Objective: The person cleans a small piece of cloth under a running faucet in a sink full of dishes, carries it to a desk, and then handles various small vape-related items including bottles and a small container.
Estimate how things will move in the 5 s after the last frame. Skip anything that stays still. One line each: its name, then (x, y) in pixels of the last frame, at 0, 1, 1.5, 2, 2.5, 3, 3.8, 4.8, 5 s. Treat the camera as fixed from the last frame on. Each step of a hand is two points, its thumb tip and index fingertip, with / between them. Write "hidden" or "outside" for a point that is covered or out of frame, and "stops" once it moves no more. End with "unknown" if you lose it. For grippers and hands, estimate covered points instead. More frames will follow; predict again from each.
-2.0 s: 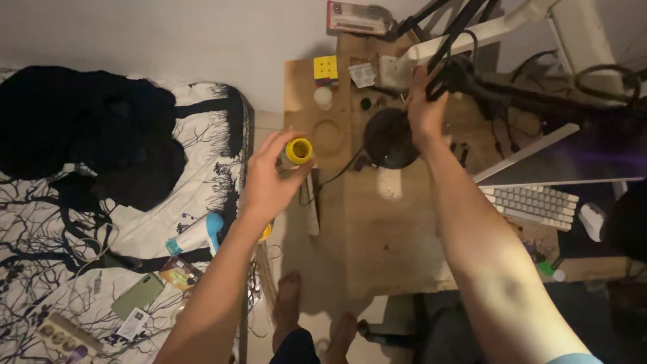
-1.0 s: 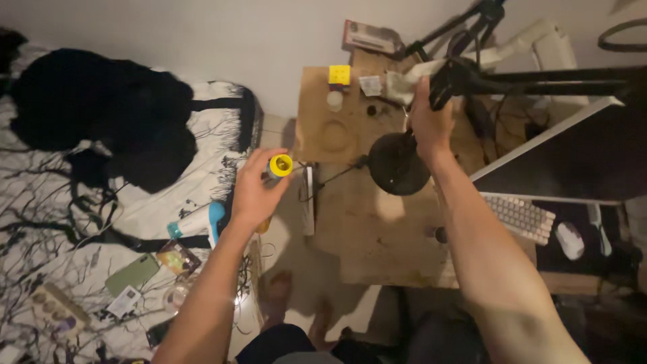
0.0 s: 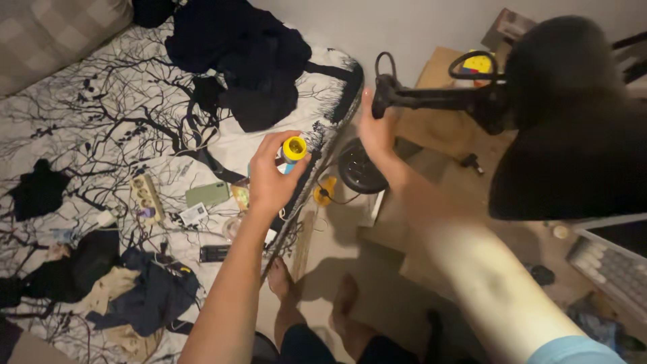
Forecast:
small bottle with yellow rim: (293, 150) (299, 120) (314, 124) (319, 121) (318, 123) (317, 126) (284, 132) (427, 176) (445, 172)
black desk lamp: (425, 99) (358, 121) (376, 122) (379, 122) (384, 127) (388, 130) (369, 136) (369, 136) hidden
left hand: (306, 157)/(298, 134) (304, 126)/(304, 111) (317, 129)/(317, 117) (323, 126)/(322, 115) (322, 127)/(321, 116) (320, 131)/(320, 120) (289, 141)/(290, 121) (432, 191)/(440, 160) (450, 187)/(455, 158)
right hand: (367, 91)/(368, 113) (345, 111)/(355, 111) (359, 114)/(369, 117) (363, 112)/(367, 119) (369, 117)/(368, 126) (364, 123)/(368, 130) (334, 179)/(346, 176) (477, 176)/(481, 168) (467, 179)/(471, 178)

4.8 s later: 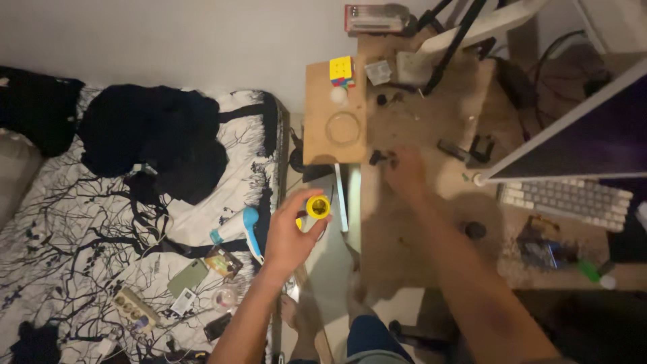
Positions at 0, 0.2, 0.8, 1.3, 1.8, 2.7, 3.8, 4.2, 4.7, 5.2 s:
small bottle with yellow rim: (317, 208) (335, 194) (356, 193) (400, 204) (563, 344) outside (588, 274) (399, 155) (343, 103) (332, 101)
small black adapter: (375, 158) (375, 158) (378, 160) (426, 183) outside outside hidden hidden hidden hidden
left hand: (329, 217)/(320, 191) (345, 203)/(337, 179) (368, 200)/(358, 177) (406, 214)/(405, 187) (560, 362)/(580, 338) outside (590, 294)/(610, 264) (413, 173)/(414, 136) (349, 118)/(350, 86) (337, 112)/(337, 88)
right hand: (389, 160)/(390, 151) (385, 165)/(387, 162) (384, 165)/(373, 154) (429, 186)/(426, 184) (571, 362)/(562, 349) outside (566, 342)/(569, 333) (475, 225)/(477, 209) (411, 161)/(414, 151) (397, 108)/(392, 97)

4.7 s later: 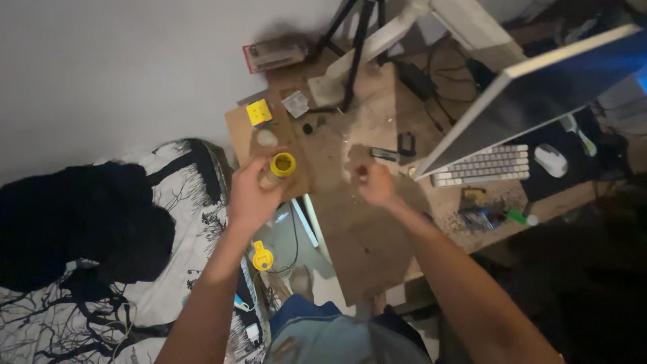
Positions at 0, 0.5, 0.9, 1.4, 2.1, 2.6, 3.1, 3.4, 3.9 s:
small bottle with yellow rim: (282, 166) (269, 158) (276, 155) (289, 175) (315, 174) (331, 163) (294, 159) stops
small key with dark head: (320, 121) (323, 125) (326, 127) (329, 131) (334, 139) (334, 150) hidden hidden hidden
left hand: (292, 177)/(283, 149) (278, 167)/(269, 144) (287, 163)/(275, 142) (301, 182)/(287, 163) (324, 185)/(315, 162) (339, 177)/(331, 154) (304, 168)/(294, 149) stops
right hand: (356, 178)/(356, 167) (328, 131)/(320, 122) (326, 133)/(320, 124) (330, 127)/(332, 120) (344, 130)/(343, 130) (340, 151)/(340, 143) (347, 126)/(341, 118) (344, 122)/(346, 111) (346, 122)/(346, 114)

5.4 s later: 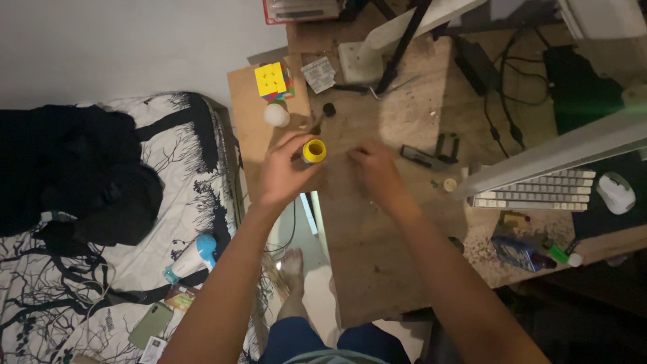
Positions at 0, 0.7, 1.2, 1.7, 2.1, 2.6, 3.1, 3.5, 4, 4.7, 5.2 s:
small bottle with yellow rim: (312, 153) (338, 160) (343, 171) (324, 164) (325, 175) (338, 187) (351, 196) (349, 192) (306, 188) (282, 176) (282, 173)
small key with dark head: (316, 127) (351, 135) (357, 148) (327, 140) (329, 150) (347, 162) (365, 175) (361, 169) (328, 161) (281, 150) (283, 148)
left hand: (323, 163)/(313, 137) (348, 174)/(346, 144) (351, 184)/(351, 156) (333, 173)/(325, 148) (332, 184)/(328, 161) (347, 197)/(342, 173) (356, 209)/(360, 182) (354, 204)/(355, 177) (316, 196)/(306, 172) (294, 185)/(283, 159) (294, 182)/(281, 157)
right hand: (354, 162)/(350, 152) (357, 155)/(355, 145) (355, 170)/(355, 163) (381, 154)/(376, 143) (369, 217)/(367, 202) (380, 206)/(383, 198) (364, 204)/(358, 196) (361, 197)/(354, 188) (334, 151)/(333, 133) (329, 122)/(323, 111) (318, 120)/(315, 112)

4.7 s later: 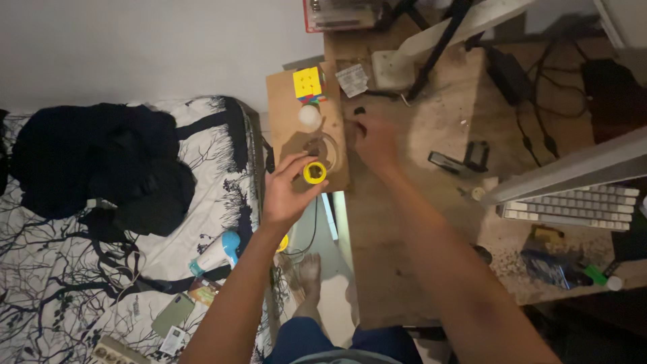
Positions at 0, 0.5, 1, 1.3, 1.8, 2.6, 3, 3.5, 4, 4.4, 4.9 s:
small bottle with yellow rim: (313, 174) (314, 171) (322, 168) (330, 170) (360, 192) (381, 205) (381, 198) (380, 194) (377, 189) (376, 189) (381, 192)
small key with dark head: (314, 150) (316, 147) (328, 146) (336, 146) (370, 169) (397, 182) (392, 176) (391, 173) (389, 168) (388, 167) (395, 171)
left hand: (324, 183)/(315, 158) (324, 180)/(314, 156) (331, 180)/(324, 154) (338, 183)/(331, 157) (367, 204)/(365, 176) (383, 220)/(388, 193) (385, 211)/(388, 186) (384, 205)/(386, 181) (380, 201)/(383, 176) (381, 200)/(383, 176) (387, 204)/(388, 178)
right hand: (359, 127)/(354, 116) (349, 125)/(346, 118) (389, 149)/(375, 137) (391, 179)/(385, 172) (401, 229)/(398, 221) (394, 215)/(398, 195) (432, 206)/(434, 190) (435, 190)/(443, 171) (437, 186)/(448, 164) (422, 207)/(422, 195) (414, 190)/(418, 181)

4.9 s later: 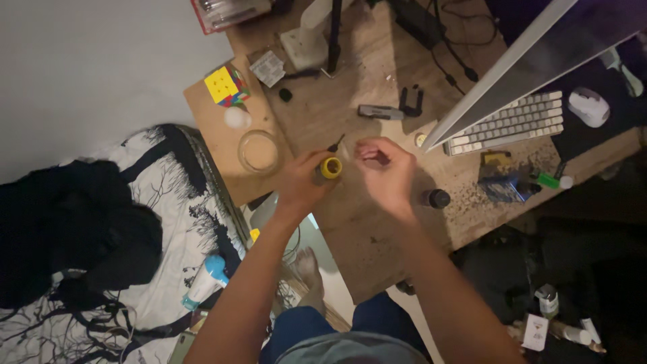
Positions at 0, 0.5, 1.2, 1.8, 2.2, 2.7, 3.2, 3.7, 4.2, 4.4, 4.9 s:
small bottle with yellow rim: (330, 169) (332, 168) (319, 174) (321, 185) (326, 187) (318, 171) (338, 171) (549, 267) (632, 320) (620, 316) (583, 270)
small key with dark head: (336, 145) (338, 145) (323, 151) (326, 162) (335, 163) (321, 146) (343, 144) (574, 245) outside (640, 304) (602, 247)
gray and black rectangular clip: (380, 112) (380, 112) (380, 112) (380, 112) (380, 112) (376, 114) (364, 155) (615, 295) (537, 360) (536, 353) outside
left hand: (339, 179)/(331, 153) (341, 181)/(335, 154) (325, 182)/(320, 160) (326, 195)/(322, 170) (335, 198)/(330, 171) (324, 181)/(319, 156) (342, 182)/(340, 155) (545, 281)/(565, 256) (633, 333)/outside (620, 329)/(631, 310) (581, 282)/(595, 257)
right hand: (360, 157)/(362, 147) (366, 162)/(361, 154) (365, 154)/(365, 150) (361, 207)/(363, 198) (333, 187)/(335, 182) (374, 134)/(381, 106) (377, 168)/(372, 147) (577, 291)/(584, 294) (532, 358)/(530, 359) (537, 350)/(533, 355) (592, 316)/(610, 320)

